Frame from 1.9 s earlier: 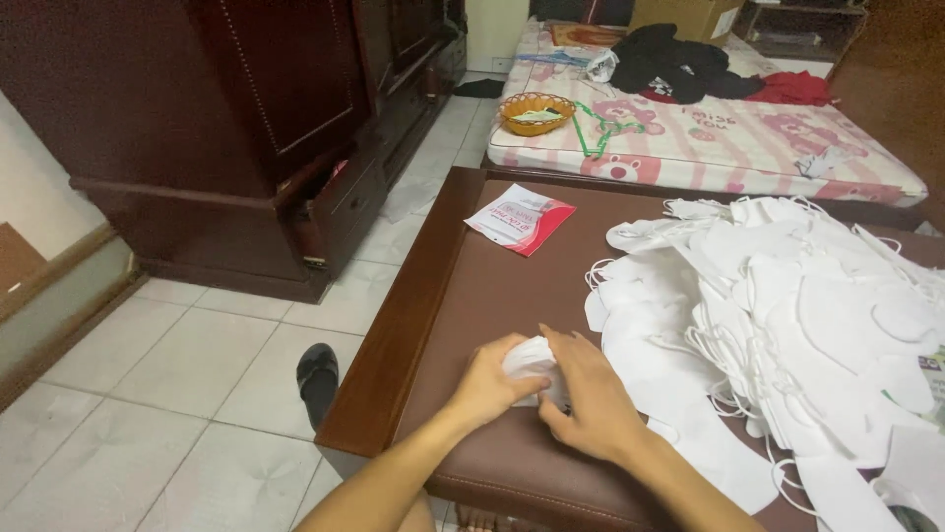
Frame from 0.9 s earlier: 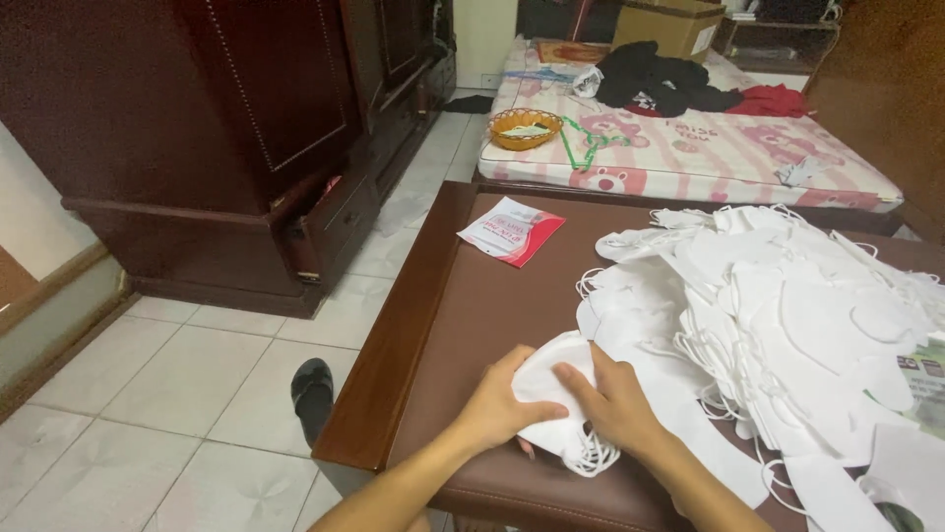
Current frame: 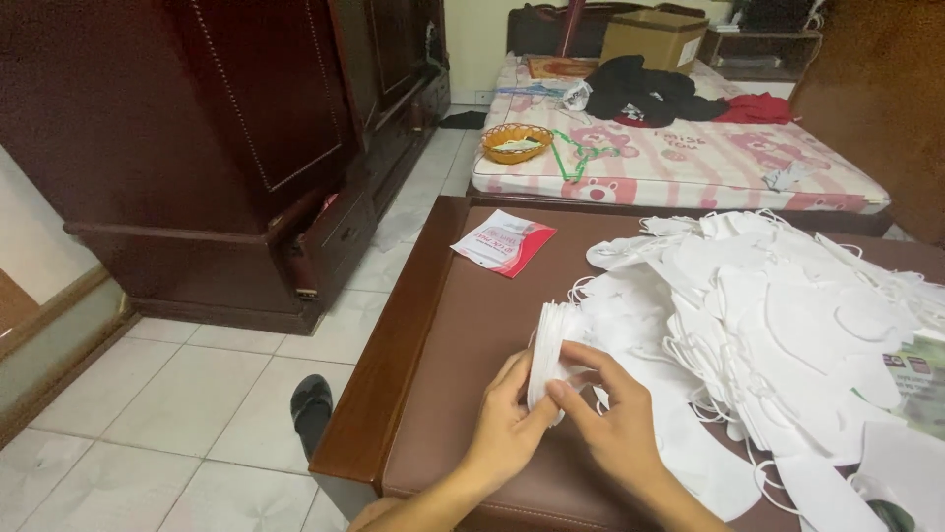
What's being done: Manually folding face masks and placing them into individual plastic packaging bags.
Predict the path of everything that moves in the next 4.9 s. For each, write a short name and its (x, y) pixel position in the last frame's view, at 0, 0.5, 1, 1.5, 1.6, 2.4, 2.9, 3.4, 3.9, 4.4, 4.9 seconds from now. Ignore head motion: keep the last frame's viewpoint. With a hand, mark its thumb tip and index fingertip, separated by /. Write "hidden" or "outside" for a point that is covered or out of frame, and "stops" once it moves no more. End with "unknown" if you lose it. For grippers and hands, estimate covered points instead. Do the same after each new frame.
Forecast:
left hand: (559, 386)/(560, 349) (554, 395)/(546, 336) (552, 396)/(554, 342) (539, 386)/(561, 363) (537, 384)/(561, 361) (533, 380)/(558, 358) (536, 382)/(562, 364) (558, 395)/(552, 368) (530, 382)/(546, 364) (540, 385)/(545, 363) (561, 395)/(543, 367)
right hand: (554, 385)/(561, 348) (558, 388)/(561, 353) (573, 378)/(575, 373) (594, 369)/(588, 364) (584, 373)/(577, 360) (578, 379)/(575, 379) (578, 380)/(593, 368) (558, 388)/(561, 376) (570, 388)/(591, 380) (565, 390)/(588, 382) (554, 395)/(581, 380)

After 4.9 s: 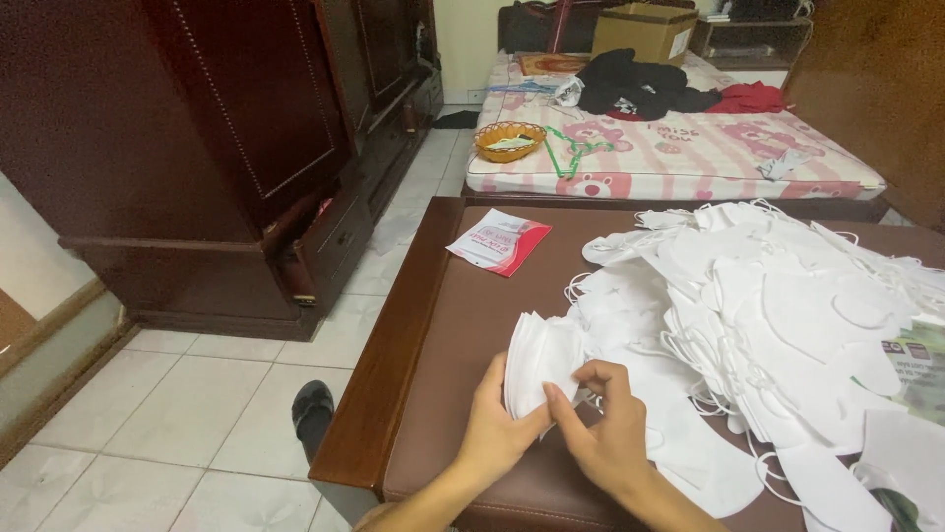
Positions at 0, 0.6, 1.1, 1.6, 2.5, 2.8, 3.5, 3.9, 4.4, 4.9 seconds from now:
left hand: (559, 393)/(540, 366) (536, 386)/(540, 361) (546, 395)/(539, 361) (535, 385)/(538, 361) (558, 395)/(536, 361) (526, 383)/(537, 359) (531, 389)/(538, 359) (547, 397)/(538, 362) (539, 396)/(538, 358) (552, 400)/(539, 358)
right hand: (552, 394)/(579, 378) (569, 384)/(576, 364) (565, 386)/(584, 354) (565, 387)/(585, 341) (555, 390)/(578, 342) (565, 387)/(573, 348) (567, 386)/(576, 342) (564, 388)/(575, 343) (568, 385)/(584, 337) (562, 389)/(581, 337)

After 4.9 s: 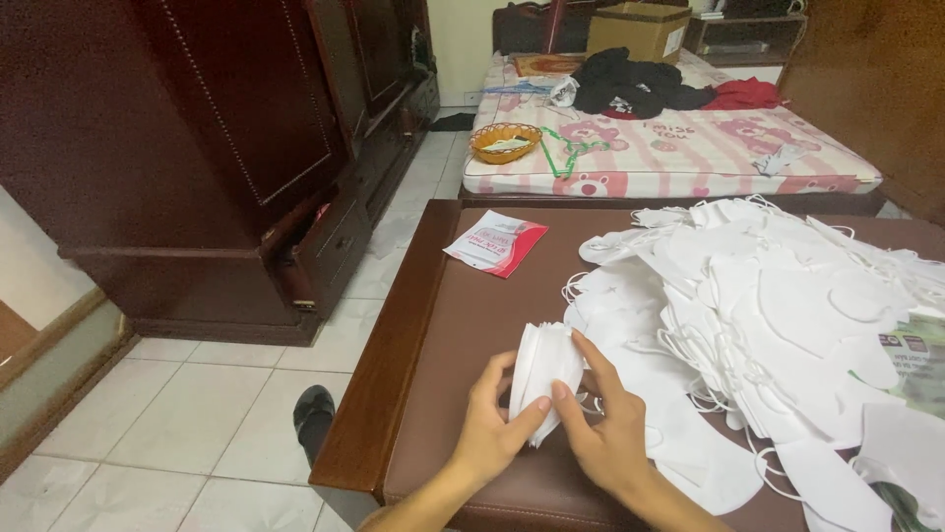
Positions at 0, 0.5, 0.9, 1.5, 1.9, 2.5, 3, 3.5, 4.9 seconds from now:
stack of folded white face masks: (545, 375) (554, 379) (549, 379) (597, 359) (603, 342) (554, 384) (557, 408) (550, 405) (551, 398)
single white face mask: hidden hidden hidden (517, 366) (475, 388) stops
left hand: (548, 399)/(535, 357) (532, 393)/(535, 359) (546, 400)/(536, 359) (512, 371)/(520, 357) (548, 421)/(504, 332) (540, 391)/(527, 357) (539, 390)/(541, 377) (533, 375)/(532, 376) (547, 411)/(541, 368)
right hand: (558, 388)/(576, 336) (565, 383)/(576, 337) (558, 387)/(573, 340) (618, 353)/(646, 302) (633, 337)/(668, 291) (565, 377)/(560, 345) (539, 424)/(538, 387) (548, 415)/(567, 403) (553, 419)/(549, 360)

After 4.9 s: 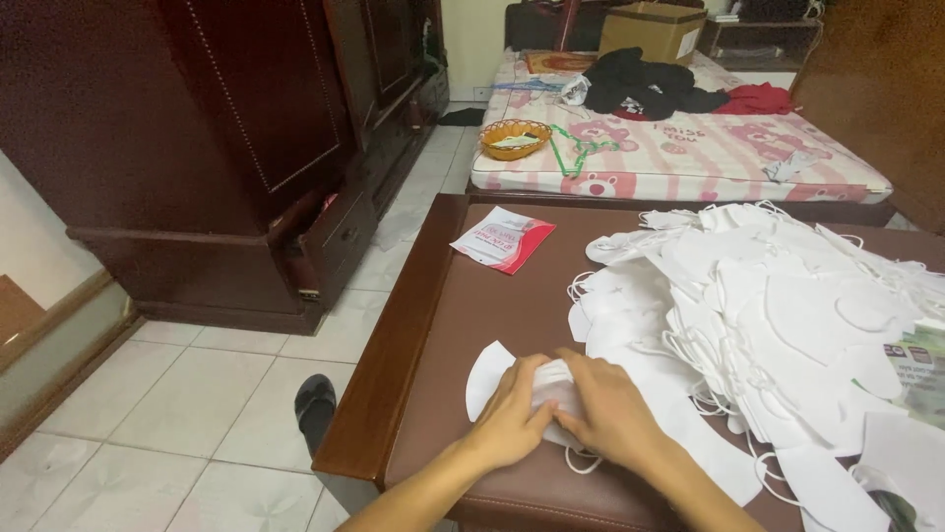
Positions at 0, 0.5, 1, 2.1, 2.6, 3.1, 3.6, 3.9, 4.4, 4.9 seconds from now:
stack of folded white face masks: (555, 393) (553, 394) (559, 370) (573, 370) (565, 366) (567, 366) (568, 359) (577, 363) (567, 357) (561, 370)
left hand: (552, 405)/(547, 363) (546, 404)/(547, 375) (541, 372)/(528, 355) (537, 383)/(524, 340) (531, 391)/(524, 332) (537, 385)/(514, 323) (513, 385)/(511, 376) (541, 371)/(531, 386) (536, 353)/(527, 354) (564, 378)/(545, 374)
right hand: (556, 413)/(555, 356) (553, 405)/(571, 393) (570, 357)/(562, 356) (601, 348)/(605, 344) (592, 349)/(600, 343) (591, 350)/(601, 346) (598, 346)/(611, 337) (601, 347)/(613, 338) (594, 341)/(603, 339) (577, 352)/(566, 344)

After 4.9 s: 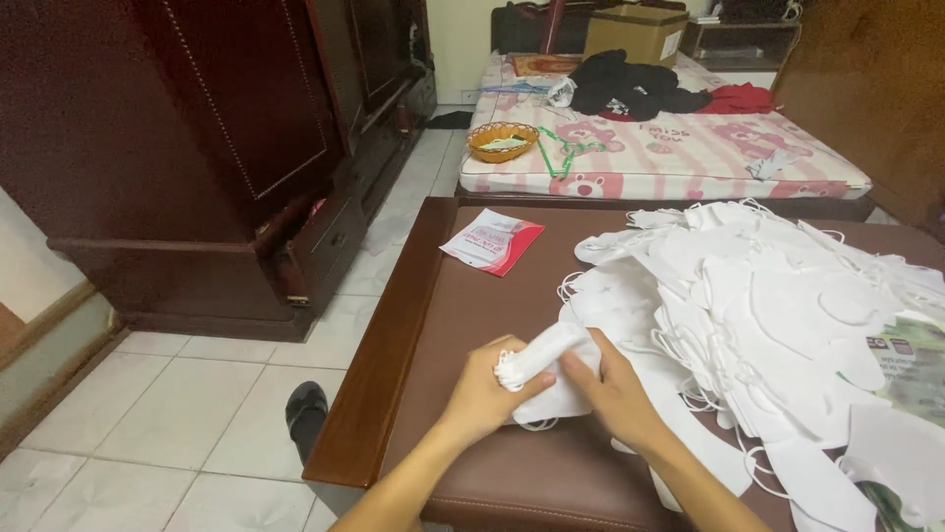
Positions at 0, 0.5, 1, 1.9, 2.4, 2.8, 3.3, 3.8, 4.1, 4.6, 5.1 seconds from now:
stack of folded white face masks: (551, 371) (546, 387) (559, 347) (593, 385) (590, 392) (586, 388) (587, 391) (531, 370) (550, 373) (556, 372) (549, 374)
red and white plastic packaging bag: (492, 241) (492, 241) (492, 241) (492, 241) (500, 242) (485, 241) (527, 302) (506, 316) (483, 334) (463, 325) (463, 327)
left hand: (554, 379)/(535, 375) (544, 385)/(544, 383) (546, 343)/(537, 321) (490, 310)/(508, 299) (462, 257)/(470, 262) (471, 255)/(477, 251) (529, 331)/(527, 321) (525, 371)/(524, 369) (502, 375)/(502, 373) (502, 354)/(501, 341) (505, 358)/(500, 347)
right hand: (566, 352)/(556, 345) (552, 391)/(548, 379) (589, 341)/(573, 332) (609, 377)/(597, 385) (604, 392)/(597, 393) (602, 385)/(595, 381) (611, 382)/(596, 393) (554, 362)/(534, 360) (567, 365)/(558, 370) (573, 367)/(600, 400) (555, 378)/(561, 379)

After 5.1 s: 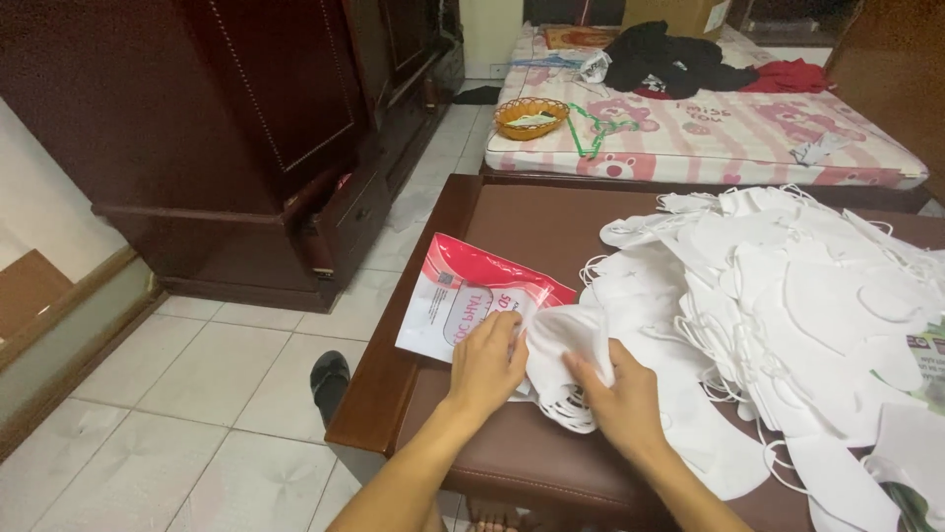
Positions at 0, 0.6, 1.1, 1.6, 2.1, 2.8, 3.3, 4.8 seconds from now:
stack of folded white face masks: (565, 355) (568, 369) (579, 357) (579, 361) (567, 379) (554, 348) (544, 355) (547, 333)
red and white plastic packaging bag: (481, 304) (507, 291) (507, 317) (513, 307) (515, 312) (514, 271) (513, 270) (528, 287)
left hand: (522, 337)/(518, 325) (527, 339)/(532, 338) (544, 344)/(539, 345) (561, 351)/(557, 352) (557, 363)/(560, 377) (532, 328)/(519, 295) (527, 328)/(518, 303) (552, 350)/(533, 298)
right hand: (572, 358)/(577, 360) (556, 372)/(555, 373) (576, 349)/(569, 343) (567, 356)/(562, 368) (576, 368)/(572, 357) (589, 352)/(588, 337) (579, 361)/(575, 355) (591, 357)/(593, 338)

